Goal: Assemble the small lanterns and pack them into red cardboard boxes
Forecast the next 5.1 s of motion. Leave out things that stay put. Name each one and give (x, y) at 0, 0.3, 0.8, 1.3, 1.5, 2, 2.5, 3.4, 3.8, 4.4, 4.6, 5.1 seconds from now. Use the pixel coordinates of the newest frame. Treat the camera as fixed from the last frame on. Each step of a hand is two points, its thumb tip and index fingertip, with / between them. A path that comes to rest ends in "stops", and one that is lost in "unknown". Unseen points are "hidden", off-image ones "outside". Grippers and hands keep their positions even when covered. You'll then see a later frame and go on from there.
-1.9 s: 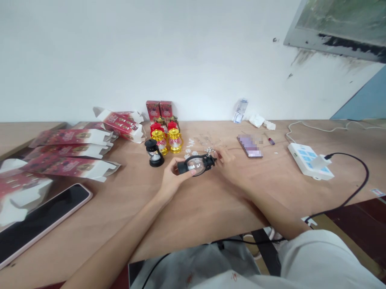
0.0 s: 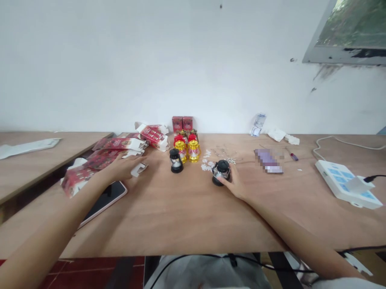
small black lantern: (221, 173) (216, 173) (216, 173) (216, 173) (216, 173) (216, 173) (216, 173) (216, 173) (216, 173) (218, 173) (219, 171) (224, 118)
red cardboard box: (115, 166) (118, 161) (158, 119) (193, 126) (194, 125) (192, 125) (191, 133) (196, 135) (202, 104) (189, 126) (195, 128) (202, 137)
left hand: (138, 167)/(145, 160) (137, 168)/(138, 152) (171, 140)/(134, 89) (195, 139)/(200, 126) (196, 139)/(198, 129) (197, 135)/(194, 114) (197, 139)/(200, 124) (206, 146)/(206, 131) (193, 125)/(182, 94) (192, 137)/(185, 102) (198, 140)/(189, 108) (203, 154)/(202, 127)
right hand: (219, 177)/(222, 165) (229, 170)/(234, 158) (197, 138)/(187, 124) (208, 132)/(204, 123) (208, 129)/(204, 118) (220, 114)/(207, 113) (200, 134)/(201, 124) (198, 138)/(197, 123) (190, 141)/(191, 129) (216, 178)/(219, 157) (217, 178)/(218, 159) (218, 126)/(245, 87)

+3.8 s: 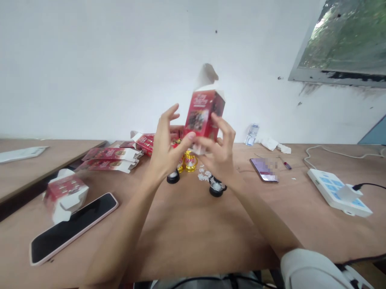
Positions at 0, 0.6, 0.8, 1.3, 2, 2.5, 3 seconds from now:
small black lantern: (217, 186) (217, 183) (218, 181) (225, 131) (226, 137) (215, 147) (211, 151)
red cardboard box: (203, 117) (189, 136) (195, 138) (201, 148) (203, 157) (205, 165) (208, 164)
left hand: (194, 136)/(183, 107) (191, 147)/(185, 114) (197, 150)/(188, 119) (202, 164)/(201, 137) unknown
right hand: (189, 152)/(191, 140) (214, 188)/(217, 167) (215, 188)/(216, 169) (217, 138)/(241, 101) (223, 142)/(225, 127) (211, 156)/(211, 133) (231, 139)/(229, 121)

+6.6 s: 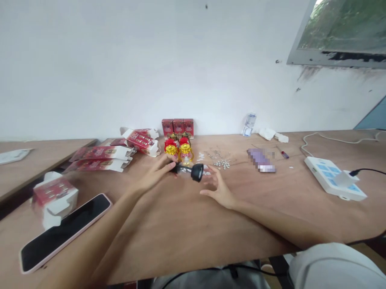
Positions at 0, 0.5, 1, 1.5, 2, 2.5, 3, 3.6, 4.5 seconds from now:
small black lantern: (188, 170) (201, 188) (190, 186) (187, 184) (189, 185) (192, 189) (194, 190) stops
left hand: (177, 166)/(177, 165) (204, 201)/(202, 181) (197, 191)/(192, 178) (193, 187)/(189, 175) (192, 189)/(190, 177) (192, 192)/(193, 179) stops
right hand: (201, 192)/(208, 167) (198, 198)/(203, 177) (217, 176)/(212, 168) (222, 170)/(219, 169) (222, 171)/(221, 171) (218, 171)/(217, 173) (199, 191)/(196, 192) (229, 168)/(227, 168) (208, 176)/(210, 176)

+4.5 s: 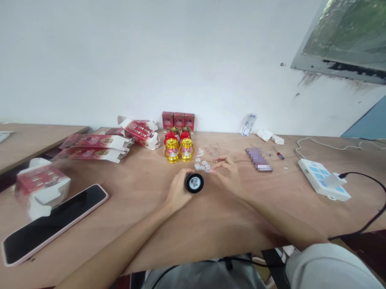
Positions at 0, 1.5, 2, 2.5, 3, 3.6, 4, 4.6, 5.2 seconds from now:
small black lantern: (194, 182) (194, 182) (194, 183) (191, 184) (194, 181) (192, 177) stops
right hand: (210, 171)/(211, 171) (212, 172)/(210, 171) (193, 182)/(200, 175) (194, 184)/(199, 175) (204, 153)/(200, 154) (197, 161)/(197, 162) (194, 176)/(190, 175) (196, 181)/(191, 183) (194, 179)/(190, 178)

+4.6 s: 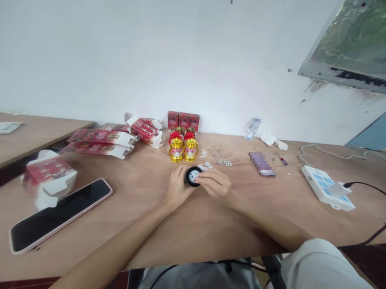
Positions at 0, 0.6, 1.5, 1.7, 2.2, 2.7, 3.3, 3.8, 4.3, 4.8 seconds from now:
small black lantern: (194, 177) (193, 176) (191, 173) stops
left hand: (196, 179)/(194, 171) (196, 180)/(194, 171) (191, 176)/(190, 165) (190, 175)/(188, 165) (190, 174)/(187, 164) (189, 173)/(187, 164) (187, 172)/(185, 165) (186, 173)/(185, 166) (185, 176)/(185, 167) (190, 174)/(187, 166)
right hand: (200, 180)/(195, 183) (199, 179)/(195, 178) (203, 157)/(204, 158) (203, 156)/(204, 158) (203, 155)/(204, 157) (201, 160)/(201, 162) (197, 166)/(199, 168) (196, 166)/(199, 168) (196, 168)/(198, 170) (204, 171)/(203, 173)

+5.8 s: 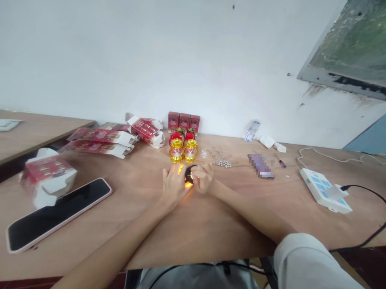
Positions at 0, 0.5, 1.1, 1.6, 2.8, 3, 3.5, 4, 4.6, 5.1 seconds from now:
small black lantern: (190, 174) (192, 172) (192, 175) (201, 183) (183, 167) (185, 168) (187, 168) (185, 164) (185, 165) (187, 162)
left hand: (188, 178)/(189, 170) (190, 175)/(187, 167) (189, 176)/(188, 168) (201, 184)/(198, 173) (174, 164)/(176, 165) (177, 165)/(177, 164) (180, 165)/(180, 165) (178, 162)/(178, 162) (179, 162)/(178, 163) (180, 160)/(180, 160)
right hand: (193, 175)/(191, 175) (200, 170)/(201, 170) (199, 170)/(200, 173) (210, 161)/(209, 159) (235, 150)/(232, 145) (218, 159)/(219, 156) (206, 148)/(205, 153) (206, 143)/(202, 149) (209, 158)/(211, 162) (207, 146)/(205, 149)

